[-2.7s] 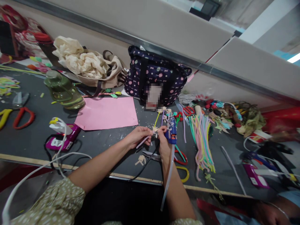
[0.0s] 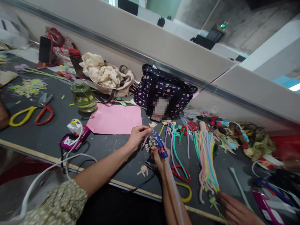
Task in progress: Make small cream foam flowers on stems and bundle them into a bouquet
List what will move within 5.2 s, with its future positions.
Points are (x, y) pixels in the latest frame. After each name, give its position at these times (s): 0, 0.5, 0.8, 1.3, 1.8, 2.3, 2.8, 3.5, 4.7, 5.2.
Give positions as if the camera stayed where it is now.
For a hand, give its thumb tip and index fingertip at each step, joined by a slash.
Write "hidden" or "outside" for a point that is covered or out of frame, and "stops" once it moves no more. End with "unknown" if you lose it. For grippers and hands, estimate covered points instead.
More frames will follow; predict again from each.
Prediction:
blue hot glue gun: (160, 144) (160, 145) (159, 145) (168, 139) (155, 143) (169, 138) (172, 141) (168, 140) (173, 142) (163, 146)
cream foam flower on pink stem: (150, 129) (150, 130) (150, 129) (147, 127) (145, 124) (149, 131) (154, 140) (155, 142) (152, 132) (150, 130)
left hand: (152, 130)/(151, 130) (152, 130)/(151, 130) (152, 129)/(151, 131) (149, 126)/(148, 127) (146, 124)/(145, 125) (152, 130)/(151, 132) (155, 139)/(154, 141) (156, 143)/(155, 144) (154, 132)/(153, 133) (152, 130)/(150, 131)

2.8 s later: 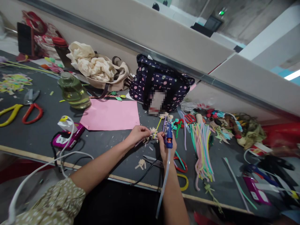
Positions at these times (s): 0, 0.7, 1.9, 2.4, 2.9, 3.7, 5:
blue hot glue gun: (169, 134) (165, 134) (169, 136) (160, 140) (158, 139) (158, 140) (151, 135)
cream foam flower on pink stem: (151, 134) (152, 137) (148, 126) (147, 124) (147, 125) (147, 125) (142, 119)
left hand: (152, 133)/(151, 135) (153, 137)/(152, 138) (151, 127)/(150, 128) (149, 124)/(147, 126) (149, 125)/(148, 126) (149, 124)/(148, 126) (143, 120)/(143, 120)
right hand: (161, 134)/(163, 136) (160, 136)/(161, 134) (162, 138)/(160, 137) (151, 142)/(151, 143) (150, 142)/(152, 144) (150, 142)/(151, 141) (150, 140)/(151, 137)

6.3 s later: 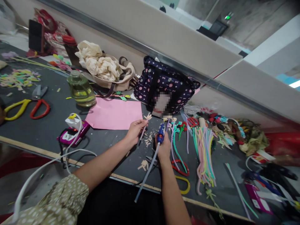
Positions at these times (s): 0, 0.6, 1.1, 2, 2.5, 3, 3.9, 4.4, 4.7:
blue hot glue gun: (161, 133) (174, 134) (178, 136) (172, 137) (172, 138) (174, 137) (178, 137) (170, 139) (161, 140)
cream foam flower on pink stem: (146, 122) (151, 128) (154, 132) (155, 139) (155, 139) (154, 132) (158, 138) (151, 127) (149, 125)
left hand: (149, 121)/(148, 123) (154, 127)/(152, 129) (157, 133)/(155, 135) (158, 138)/(156, 140) (159, 138)/(157, 140) (157, 133)/(154, 135) (159, 137)/(156, 138) (153, 126)/(151, 128) (152, 125)/(150, 126)
right hand: (157, 136)/(159, 135) (163, 135)/(163, 135) (166, 135)/(169, 137) (164, 136)/(166, 137) (164, 136)/(165, 137) unknown

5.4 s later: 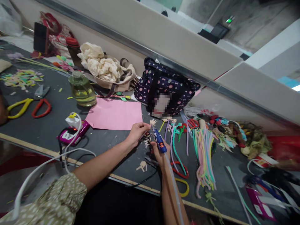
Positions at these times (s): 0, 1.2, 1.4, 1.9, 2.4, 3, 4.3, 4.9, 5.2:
blue hot glue gun: (159, 141) (168, 134) (166, 133) (170, 133) (173, 137) (169, 134) (178, 142) (176, 142) (175, 142)
cream foam flower on pink stem: (150, 126) (148, 124) (149, 124) (150, 126) (149, 125) (149, 125) (156, 139) stops
left hand: (152, 127)/(150, 128) (149, 124)/(148, 126) (150, 125)/(149, 126) (151, 127)/(150, 128) (150, 126)/(149, 126) (150, 126)/(149, 127) (157, 141)/(156, 142) stops
right hand: (152, 142)/(154, 143) (162, 138)/(164, 139) (160, 139)/(162, 138) (161, 137)/(162, 138) (163, 137)/(164, 139) (161, 139)/(164, 139) (165, 137)/(169, 136) (164, 137)/(167, 137) (164, 138)/(167, 138)

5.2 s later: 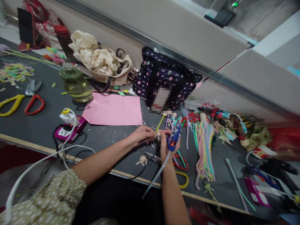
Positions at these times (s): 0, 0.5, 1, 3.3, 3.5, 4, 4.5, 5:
blue hot glue gun: (175, 136) (177, 139) (178, 134) (114, 109) stops
cream foam flower on pink stem: (156, 135) (156, 131) (151, 122) outside (53, 192) (151, 153) (153, 134) (95, 98)
left hand: (157, 136)/(155, 137) (157, 131)/(155, 134) (153, 122)/(153, 123) unknown
right hand: (163, 132)/(166, 132) (166, 133)/(169, 133) (171, 132)/(167, 132) unknown

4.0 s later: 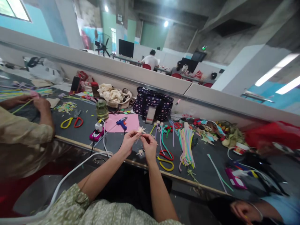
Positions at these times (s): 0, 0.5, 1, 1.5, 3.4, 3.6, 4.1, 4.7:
cream foam flower on pink stem: (140, 131) (143, 127) (118, 113) (135, 123) (151, 125) (148, 124) (146, 128) (146, 128)
bunch of cream flowers on yellow and purple stems: (157, 126) (157, 126) (157, 126) (157, 125) hidden (162, 122) (155, 122) (157, 124)
left hand: (141, 134)/(140, 135) (143, 129)/(142, 130) (121, 115)/(119, 116) (137, 123)/(136, 124) (154, 128)/(151, 129) (151, 127)/(148, 128) (149, 130)/(148, 130) (149, 130)/(147, 130)
right hand: (141, 137)/(141, 136) (146, 130)/(146, 130) (159, 137)/(158, 139) (157, 129)/(156, 129) unknown

